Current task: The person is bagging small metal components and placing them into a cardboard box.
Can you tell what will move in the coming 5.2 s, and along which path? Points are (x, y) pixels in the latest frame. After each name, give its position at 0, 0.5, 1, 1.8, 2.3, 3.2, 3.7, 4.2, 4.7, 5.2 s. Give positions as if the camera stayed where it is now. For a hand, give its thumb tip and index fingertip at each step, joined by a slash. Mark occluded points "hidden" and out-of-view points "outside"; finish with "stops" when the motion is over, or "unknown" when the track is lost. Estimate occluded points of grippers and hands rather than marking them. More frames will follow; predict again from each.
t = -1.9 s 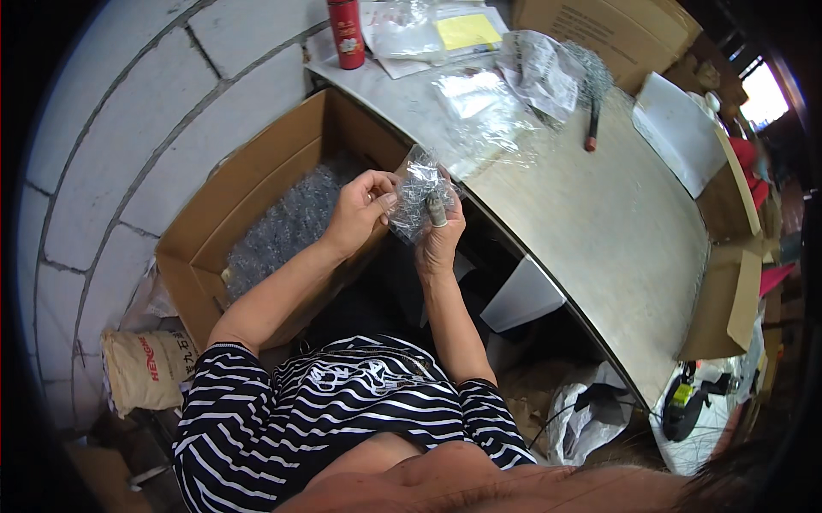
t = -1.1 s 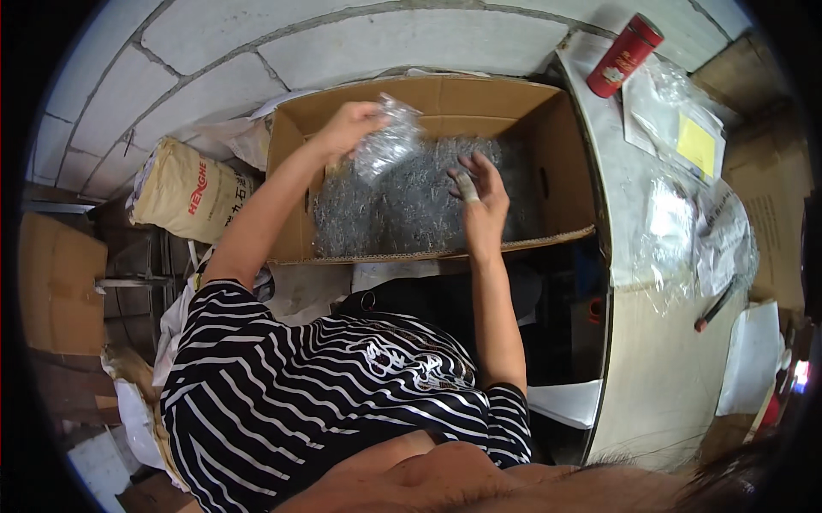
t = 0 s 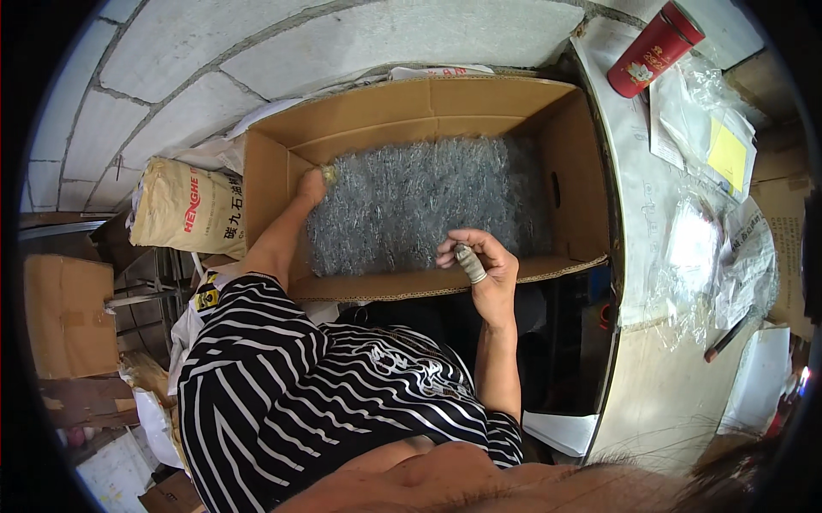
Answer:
crumpled white printed paper: (745, 269) (745, 269) (745, 269) (745, 269) (736, 268) (681, 421) (654, 440) hidden hidden hidden
metal tool with red-tipped handle: (728, 336) (728, 336) (728, 336) (728, 336) (729, 334) (594, 503) outside outside (686, 485) (676, 491)
tangled clump of metal pins: (763, 298) (763, 298) (763, 298) (763, 298) (763, 298) (675, 466) (651, 485) hidden hidden hidden
left hand: (320, 179)/(321, 179) (328, 171)/(323, 173) (343, 148)/(334, 145) (497, 139)/(501, 137) (733, 267)/(739, 227) (654, 427)/(680, 417) (648, 426)/(674, 407) unknown
right hand: (457, 250)/(450, 234) (439, 232)/(430, 220) (467, 247)/(460, 236) (577, 452)/(583, 442) (715, 331)/(722, 335) (594, 495)/(590, 487) (561, 507)/(550, 510) (628, 498)/(615, 502) (695, 468)/(680, 468) (683, 473)/(671, 475)

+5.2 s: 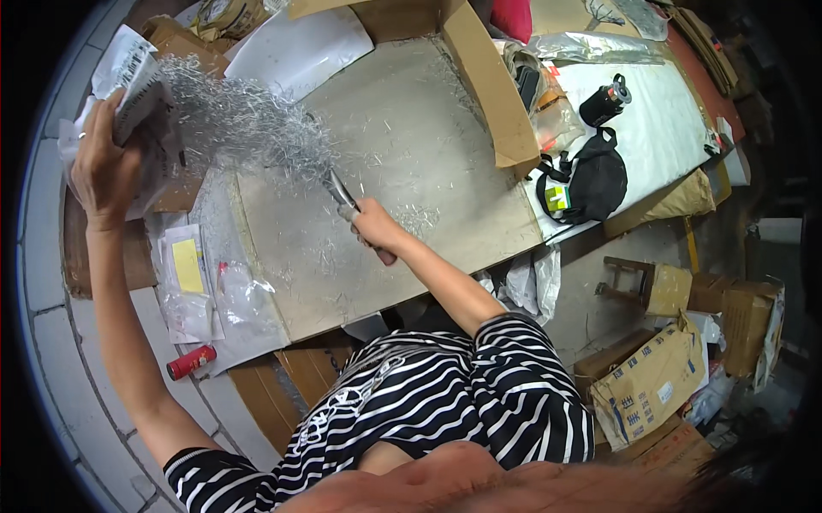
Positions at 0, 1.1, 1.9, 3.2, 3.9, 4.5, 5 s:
crumpled white printed paper: (126, 122) (128, 119) (98, 189) (133, 156) (166, 104) (186, 227) (250, 243)
metal tool with red-tipped handle: (355, 214) (343, 232) (294, 246) (288, 180) (279, 168) (237, 180) (251, 206)
tangled clump of metal pins: (244, 126) (244, 124) (188, 182) (197, 145) (219, 119) (172, 168) (219, 197)
left hand: (124, 127)/(120, 88) (120, 113)/(117, 70) (110, 198)/(103, 166) (121, 162)/(115, 146) (148, 141)/(131, 124) (180, 228)/(159, 218) (236, 239)/(220, 239)
right hand: (343, 210)/(353, 222) (329, 227)/(342, 241) (296, 246)/(307, 253) (293, 165)/(298, 175) (284, 162)/(293, 163) (242, 189)/(245, 183) (250, 211)/(258, 214)

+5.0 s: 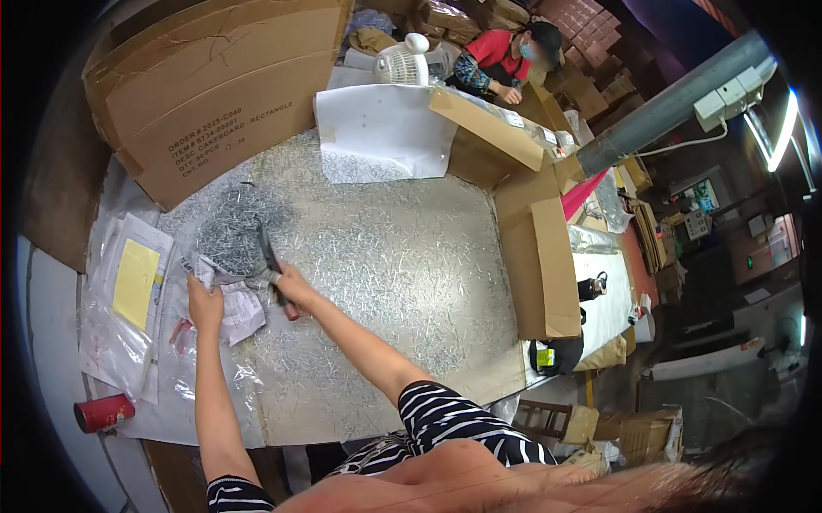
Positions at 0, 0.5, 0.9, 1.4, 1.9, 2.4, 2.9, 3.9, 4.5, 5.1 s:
crumpled white printed paper: (229, 301) (215, 291) (190, 260) (233, 319) stops
metal tool with red-tipped handle: (275, 269) (284, 286) stops
small clear plastic bag: hidden hidden hidden hidden hidden hidden hidden (280, 420) (358, 446) (356, 446)
left hand: (214, 287)/(191, 274) (200, 270)/(177, 260) (172, 256)/(148, 244) (282, 459)/(280, 450) (268, 450)/(270, 445) (289, 454)/(282, 444) (328, 420)/(304, 406) (295, 435)/(290, 427) (359, 455)/(360, 454) (357, 452)/(347, 437)
right hand: (263, 270)/(268, 279) (285, 385)/(277, 382) (331, 438)/(324, 434) (476, 399)/(479, 387) (484, 331)/(494, 315) (486, 361)/(495, 346) (389, 386)/(410, 365) (391, 393)/(404, 376) (366, 457)/(365, 447) (409, 422)/(409, 413)

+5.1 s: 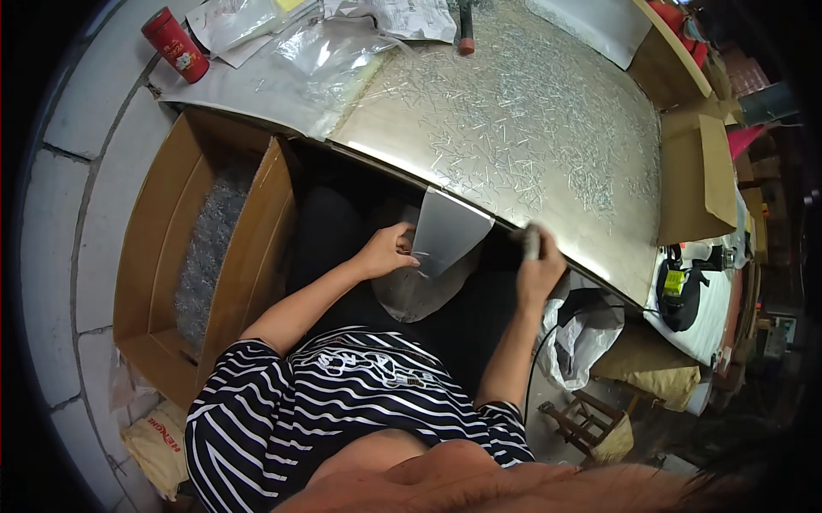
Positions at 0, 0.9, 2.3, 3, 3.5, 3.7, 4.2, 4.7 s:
small clear plastic bag: (416, 265) (419, 282) (649, 259) stops
small clear plastic bag: hidden hidden (350, 59) (355, 66) (369, 95) (364, 105) (377, 81) (390, 115)
left hand: (417, 262)/(417, 238) (406, 243)/(430, 264) (368, 145)/(369, 132) (379, 96)/(353, 74) (384, 140)/(378, 116) (384, 147)/(382, 124) (380, 78)/(376, 81) (390, 164)/(394, 142)
right hand: (525, 230)/(529, 221) (474, 273)/(468, 252) (570, 204)/(576, 184) (491, 157)/(489, 127) stops

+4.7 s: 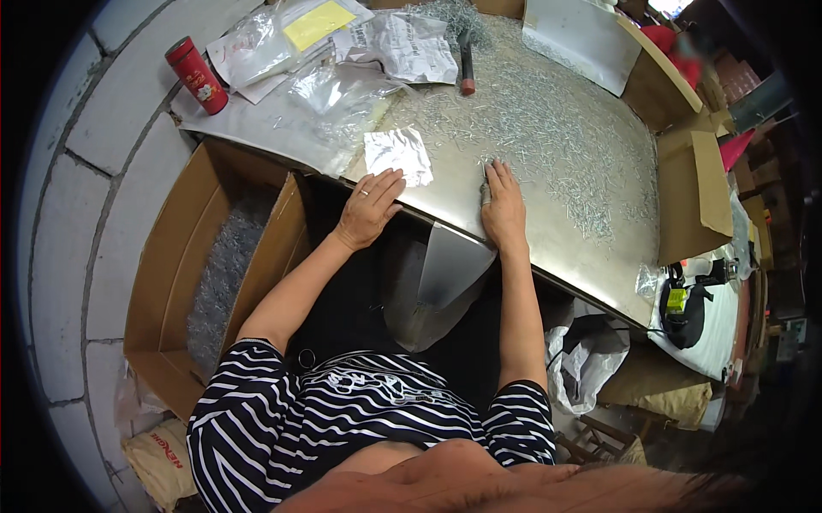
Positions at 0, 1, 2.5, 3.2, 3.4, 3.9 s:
small clear plastic bag: (398, 155) (377, 120) (417, 324) (421, 304) (423, 313) (428, 317)
left hand: (398, 202)/(402, 181) (399, 205)/(404, 180) (411, 315)/(407, 308) (427, 276)/(433, 276) (419, 263)/(440, 283) (425, 320)/(441, 301)
right hand: (493, 191)/(490, 167) (399, 106)/(400, 101) (429, 330)/(429, 322) (506, 197)/(508, 183) (464, 214)/(467, 192) (475, 293)/(473, 278)

